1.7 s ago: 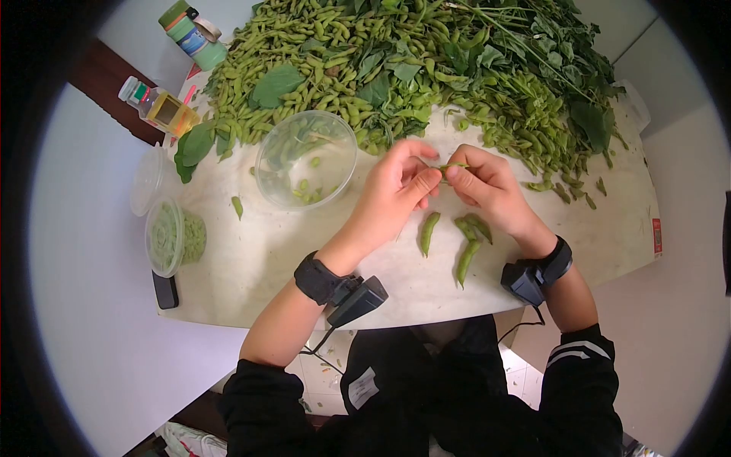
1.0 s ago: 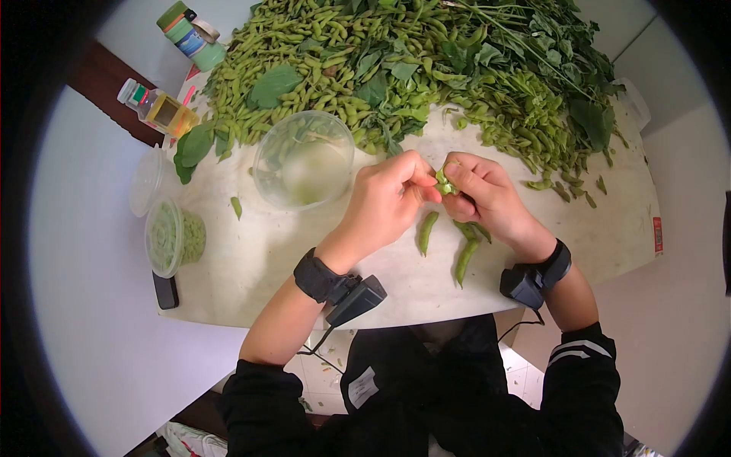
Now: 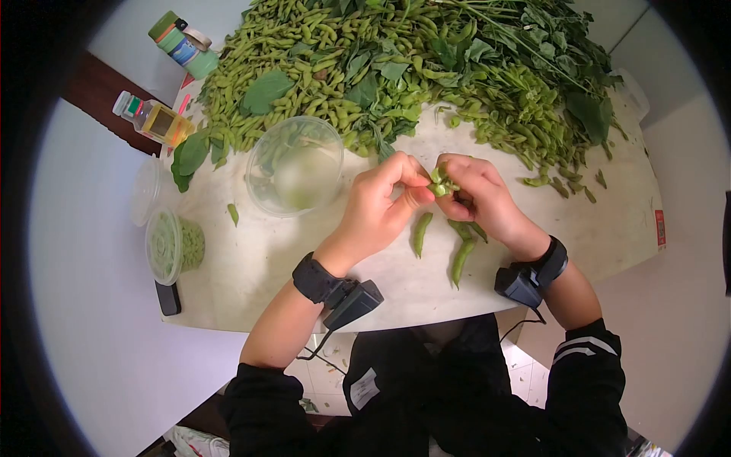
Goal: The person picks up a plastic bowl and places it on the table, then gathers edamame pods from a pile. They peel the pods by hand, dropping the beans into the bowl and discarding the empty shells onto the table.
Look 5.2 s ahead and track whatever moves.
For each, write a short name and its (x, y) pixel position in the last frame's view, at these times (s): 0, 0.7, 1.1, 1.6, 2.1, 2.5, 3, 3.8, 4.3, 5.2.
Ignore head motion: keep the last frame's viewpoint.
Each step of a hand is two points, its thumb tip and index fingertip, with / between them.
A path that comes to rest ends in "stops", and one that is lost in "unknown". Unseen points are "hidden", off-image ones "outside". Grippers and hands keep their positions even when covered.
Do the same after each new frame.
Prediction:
green edamame pod: (440, 184) (438, 186) (438, 187) (440, 168) (437, 174) (433, 173) (430, 174) (428, 172) (428, 174) (418, 184)
left hand: (427, 191)/(415, 187) (423, 191)/(416, 195) (418, 196)/(412, 198) (427, 181)/(417, 186) (431, 186)/(422, 196) (429, 185)/(424, 195) (422, 166)/(424, 195) (417, 167)/(421, 191) (417, 167)/(423, 192) (417, 169)/(399, 201)
right hand: (448, 163)/(444, 192) (442, 171)/(437, 200) (438, 176)/(438, 204) (437, 166)/(435, 186) (437, 165)/(430, 189) (430, 166)/(421, 189) (435, 168)/(428, 160) (434, 178)/(435, 166) (435, 180)/(438, 168) (455, 150)/(460, 156)

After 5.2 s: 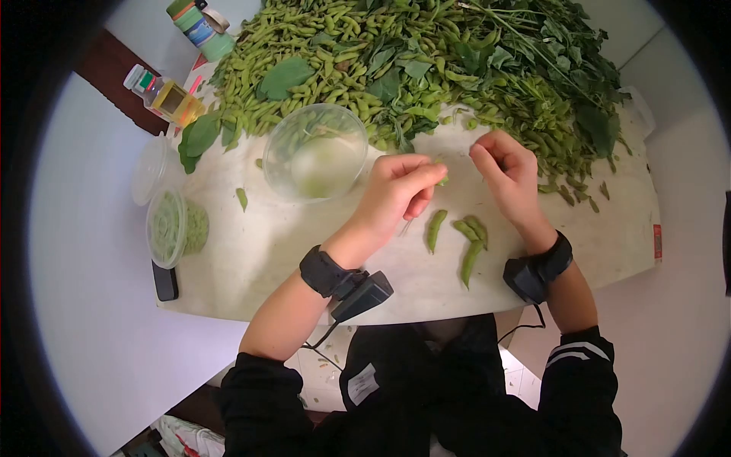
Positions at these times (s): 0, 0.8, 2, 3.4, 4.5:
green edamame pod: (434, 230) (434, 230) (434, 230) hidden (431, 157)
left hand: (443, 165)/(423, 195) (433, 160)/(412, 189) (417, 140)/(416, 178) (430, 149)/(439, 170) (444, 169)/(435, 156)
right hand: (477, 151)/(480, 157) (450, 115)/(456, 107) (425, 223)/(416, 209) (435, 242)/(432, 235) (473, 159)/(469, 188)

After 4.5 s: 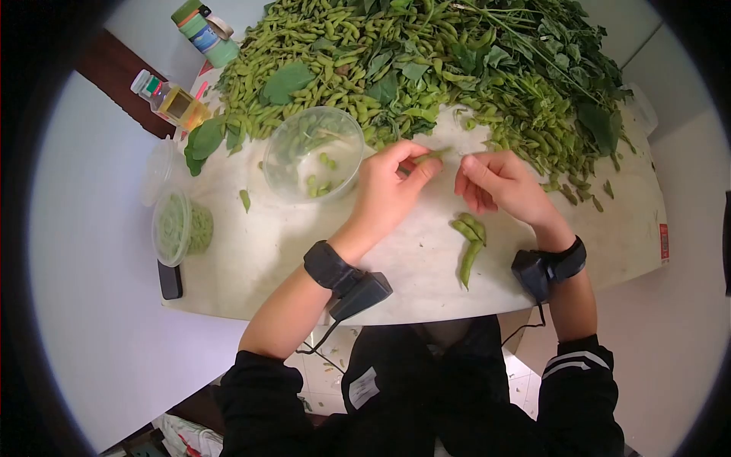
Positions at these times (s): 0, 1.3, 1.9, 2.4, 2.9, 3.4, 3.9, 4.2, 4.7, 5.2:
green edamame pod: (429, 158) (437, 170) (435, 168) (443, 173) (442, 175) (442, 166) (446, 160) (445, 167) stops
left hand: (440, 167)/(431, 156) (436, 180)/(439, 165) (435, 172)/(431, 160) (433, 173)/(434, 174) (432, 170)/(433, 192) (429, 155)/(435, 180) (441, 167)/(448, 166) (441, 175)/(441, 183) (447, 178)/(448, 184) (439, 168)/(446, 178)
right hand: (468, 156)/(465, 186) (452, 189)/(459, 204) (449, 183)/(448, 194) (446, 187)/(446, 197) (443, 190)/(450, 196) (451, 177)/(458, 173) (458, 160)/(466, 152) (449, 172)/(456, 170) (457, 171)/(457, 168) (460, 167)/(457, 163)

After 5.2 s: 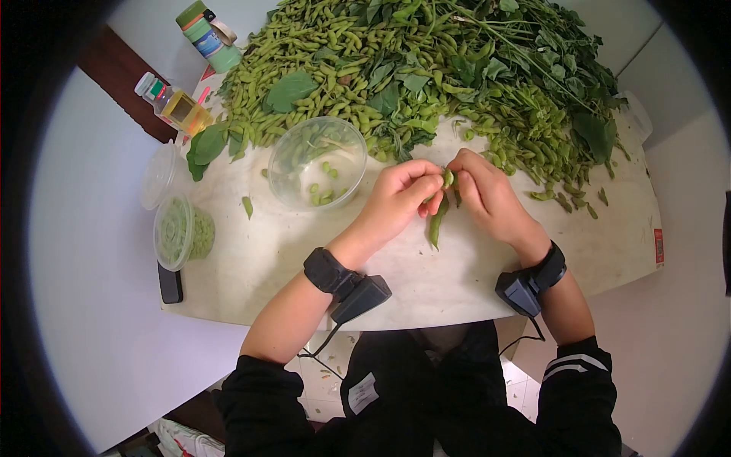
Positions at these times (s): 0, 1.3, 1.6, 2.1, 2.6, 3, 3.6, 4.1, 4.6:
left hand: (439, 178)/(446, 188) (444, 184)/(446, 190) (446, 185)/(446, 192) (441, 183)/(447, 196) (438, 169)/(444, 167) (445, 179)/(445, 174) (443, 182)/(445, 185) (446, 190)/(452, 207) (443, 187)/(441, 182)
right hand: (459, 177)/(456, 173) (449, 185)/(451, 198) (454, 183)/(452, 196) (457, 189)/(460, 201) (490, 160)/(478, 180) (472, 152)/(468, 181) (457, 180)/(454, 204) (458, 202)/(462, 219) (454, 181)/(461, 206)

